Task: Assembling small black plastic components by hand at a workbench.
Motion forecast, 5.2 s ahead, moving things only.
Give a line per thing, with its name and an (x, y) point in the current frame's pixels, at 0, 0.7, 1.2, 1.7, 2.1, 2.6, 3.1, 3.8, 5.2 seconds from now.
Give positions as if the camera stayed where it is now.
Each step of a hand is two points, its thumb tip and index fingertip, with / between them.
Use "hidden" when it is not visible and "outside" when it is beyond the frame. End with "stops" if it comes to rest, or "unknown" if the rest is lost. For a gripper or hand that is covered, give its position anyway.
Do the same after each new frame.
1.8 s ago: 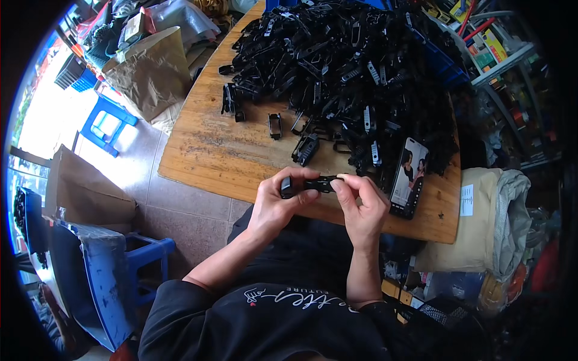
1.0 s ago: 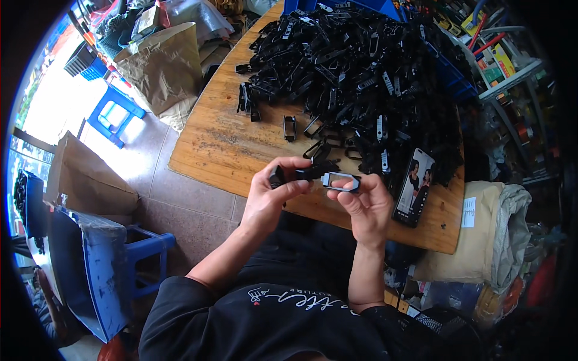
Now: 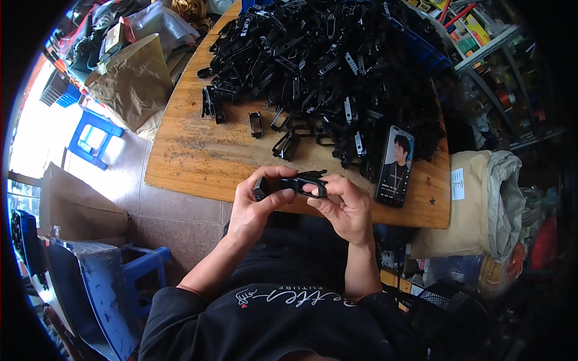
black plastic buckle assembly: (261, 189) (201, 179) (199, 173) (261, 184) (260, 185) (251, 182) (238, 179) (222, 175) (204, 173)
black slotted buckle body: (296, 180) (224, 175) (214, 174) (275, 178) (273, 177) (263, 174) (251, 171) (234, 166) (213, 164)
black rectangular plastic frame: (310, 188) (227, 177) hidden hidden hidden hidden hidden hidden hidden
black slotted buckle body: hidden hidden hidden (309, 192) (310, 192) (300, 188) (286, 181) (268, 171) (253, 160)
small black plastic clip: hidden hidden hidden hidden (422, 157) (421, 207) stops
left hand: (291, 194)/(291, 175) (205, 169)/(213, 157) (208, 178)/(224, 144) (290, 191)/(289, 175) (290, 194)/(289, 176) (281, 191)/(277, 171) unknown
right hand: (310, 201)/(318, 191) (240, 188)/(237, 167) (264, 164)/(265, 140) (436, 156)/(438, 148) (420, 158)/(425, 149) (435, 171)/(439, 166) (398, 164)/(402, 158) (420, 188)/(427, 185) (347, 176)/(351, 164)

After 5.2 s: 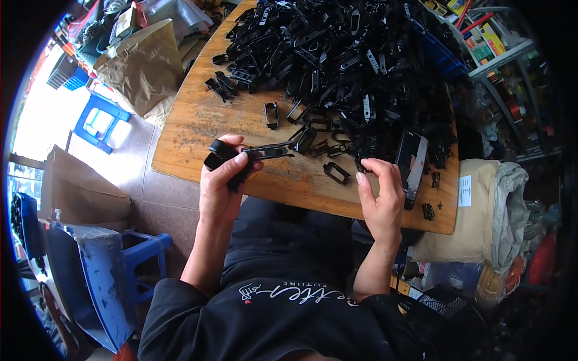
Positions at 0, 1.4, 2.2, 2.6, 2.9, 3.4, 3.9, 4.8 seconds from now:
black plastic buckle assembly: (215, 162) (266, 191) (259, 186) (246, 153) outside hidden hidden hidden
black slotted buckle body: (225, 153) (271, 178) (263, 170) (257, 146) outside hidden hidden hidden
black slotted buckle body: (266, 152) (307, 172) (301, 183) (287, 163) outside hidden hidden hidden
black rectangular plastic frame: (337, 172) (319, 186) (312, 191) (292, 167) hidden hidden hidden hidden
small black plastic clip: (428, 211) (428, 211) (428, 211) (428, 211) (428, 211) (428, 211) (425, 209) (368, 182)
black slotted buckle body: hidden hidden hidden hidden hidden hidden (234, 124) (313, 167)
left hand: (240, 156)/(238, 139) (295, 180)/(283, 163) (300, 187)/(277, 157) (274, 154)/(273, 134) outside (206, 69)/(220, 44) (220, 130)/(226, 117) (302, 179)/(308, 155)
right hand: (360, 175)/(365, 163) (333, 191)/(332, 185) (322, 196)/(327, 172) (295, 185)/(298, 166) (325, 182)/(336, 160) (317, 202)/(322, 193) (425, 213)/(433, 206) (370, 192)/(377, 187)

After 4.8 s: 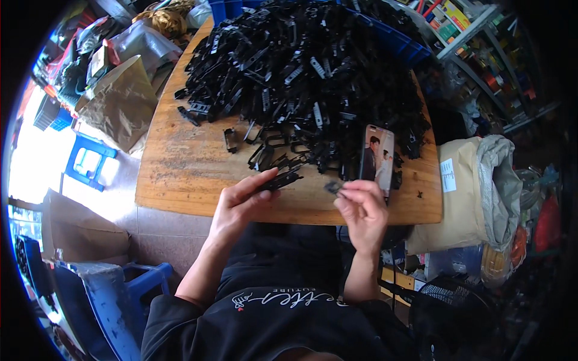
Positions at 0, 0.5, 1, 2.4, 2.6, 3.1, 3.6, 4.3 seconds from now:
small black plastic clip: (334, 188) (302, 191) hidden hidden hidden hidden hidden hidden
black slotted buckle body: (278, 181) (289, 194) (273, 191) (259, 188) (260, 192) (247, 200) (161, 99) (174, 136)
black slotted buckle body: (189, 116) (189, 116) (189, 116) (189, 116) (189, 116) (189, 116) (189, 116) (194, 147)
left hand: (268, 195)/(273, 170) (288, 205)/(292, 179) (267, 203)/(268, 180) (253, 200)/(261, 174) (262, 205)/(265, 178) (250, 200)/(243, 174) (176, 99)/(176, 95) (181, 135)/(182, 126)
right hand: (339, 198)/(345, 191) (307, 189)/(313, 183) (284, 189)/(290, 180) (284, 197)/(267, 186) (287, 199)/(271, 189) (261, 222)/(263, 195) (248, 227)/(245, 211) (400, 184)/(408, 174)

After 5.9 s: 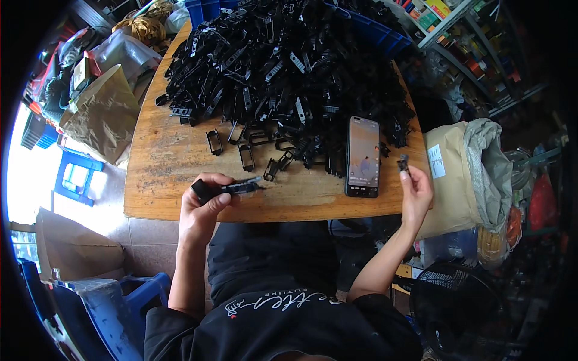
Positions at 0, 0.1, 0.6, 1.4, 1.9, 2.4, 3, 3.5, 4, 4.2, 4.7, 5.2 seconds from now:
black slotted buckle body: (202, 190) (212, 185) (220, 188) (221, 186) (221, 191) (222, 190) (226, 189) (225, 185) (192, 176) (178, 177) (222, 201) (196, 206)
black slotted buckle body: (240, 187) (247, 175) (256, 172) (257, 172) (255, 172) (253, 176) (253, 176) (250, 176) (215, 163) (204, 157) (242, 190) (211, 189)
small black plastic clip: (403, 163) (333, 186) (253, 194) (259, 194) (255, 195) (252, 197) (247, 201) (251, 196) (255, 191) (271, 179) (262, 184) hidden
left hand: (228, 194)/(227, 181) (238, 187)/(235, 171) (245, 187)/(238, 174) (246, 185)/(241, 173) (241, 187)/(237, 176) (241, 187)/(238, 176) (242, 186)/(238, 178) (243, 185)/(239, 177) (212, 168)/(206, 163) (200, 168)/(195, 155) (242, 199)/(239, 178) (215, 199)/(212, 183)
right hand: (399, 174)/(404, 168) (339, 199)/(341, 185) (260, 204)/(263, 191) (261, 202)/(258, 186) (263, 199)/(257, 189) (257, 204)/(254, 191) (258, 197)/(260, 191) (258, 204)/(252, 199) (265, 202)/(269, 195) (278, 187)/(281, 182) (265, 185)/(270, 174) (251, 159)/(257, 148)

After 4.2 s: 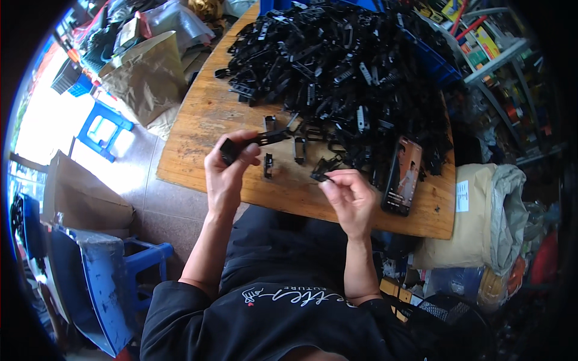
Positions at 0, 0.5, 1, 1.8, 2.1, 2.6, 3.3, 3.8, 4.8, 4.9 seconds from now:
black slotted buckle body: (229, 151) (268, 186) (240, 184) (285, 192) (262, 199) (188, 125) (226, 120) (250, 165) (271, 194) (271, 196)
black slotted buckle body: (271, 137) (301, 178) (271, 171) (312, 191) (292, 208) (201, 120) (241, 113) (266, 158) (287, 188) (286, 191)
small black plastic clip: (268, 165) (268, 165) (268, 165) (268, 165) (268, 165) (268, 166) (304, 181) (301, 217) (326, 183) (325, 184)
black rectangular plastic frame: (299, 150) (299, 150) (300, 149) (327, 196) (301, 213) hidden hidden hidden hidden hidden
black slotted buckle body: hidden hidden hidden hidden hidden hidden hidden (295, 177) (312, 187) (312, 188)
left hand: (255, 148)/(253, 135) (290, 189)/(291, 167) (262, 182)/(262, 166) (306, 203)/(311, 179) (290, 208)/(285, 185) (217, 129)/(215, 112) (248, 120)/(251, 103) (287, 173)/(284, 152) (305, 198)/(303, 185) (304, 200)/(300, 186)
right hand: (326, 185)/(329, 181) (318, 180)/(324, 171) (306, 152)/(315, 143) (323, 204)/(331, 187) (301, 228)/(304, 191) (261, 186)/(265, 162) (301, 191)/(308, 182) (297, 227)/(297, 216) (328, 184)/(333, 176) (327, 185)/(332, 176)

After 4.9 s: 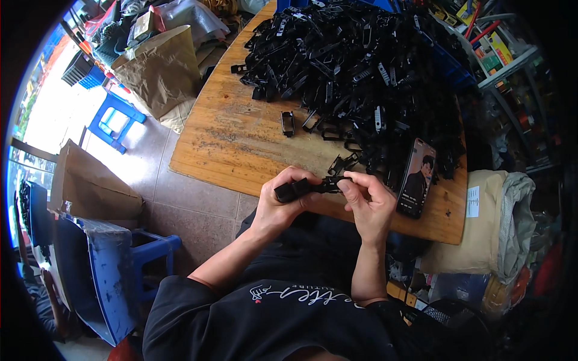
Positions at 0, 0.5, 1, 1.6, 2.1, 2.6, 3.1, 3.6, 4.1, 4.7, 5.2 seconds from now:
black slotted buckle body: (284, 192) (274, 184) (243, 166) (264, 171) (277, 182) (256, 168) outside hidden hidden hidden hidden
black slotted buckle body: (301, 188) (290, 179) (256, 159) (280, 166) (291, 172) (270, 157) outside hidden hidden hidden hidden
black slotted buckle body: (326, 186) (319, 182) (297, 160) (310, 172) (318, 179) (295, 176) outside hidden hidden hidden hidden
black rectangular plastic frame: hidden hidden (330, 132) (334, 175) (327, 186) (298, 181) hidden hidden hidden hidden hidden
black slotted buckle body: hidden hidden hidden hidden hidden hidden hidden hidden (266, 69) (309, 160) (318, 168)
small black plastic clip: hidden hidden hidden hidden hidden hidden hidden hidden hidden (441, 199) (342, 192)
left hand: (318, 197)/(315, 183) (310, 191)/(305, 177) (275, 168)/(272, 152) (297, 180)/(294, 164) (311, 185)/(303, 170) (292, 174)/(284, 151) outside (280, 66)/(284, 52) (264, 77)/(265, 57) (301, 169)/(303, 151) (306, 179)/(314, 159)
right hand: (342, 183)/(346, 174) (325, 181)/(342, 153) (337, 141)/(340, 137) (339, 193)/(350, 167) (329, 195)/(335, 179) (303, 198)/(307, 185) (289, 206)/(295, 187) (296, 203)/(299, 195) (450, 183)/(453, 177) (440, 206)/(442, 201) (340, 203)/(344, 197)

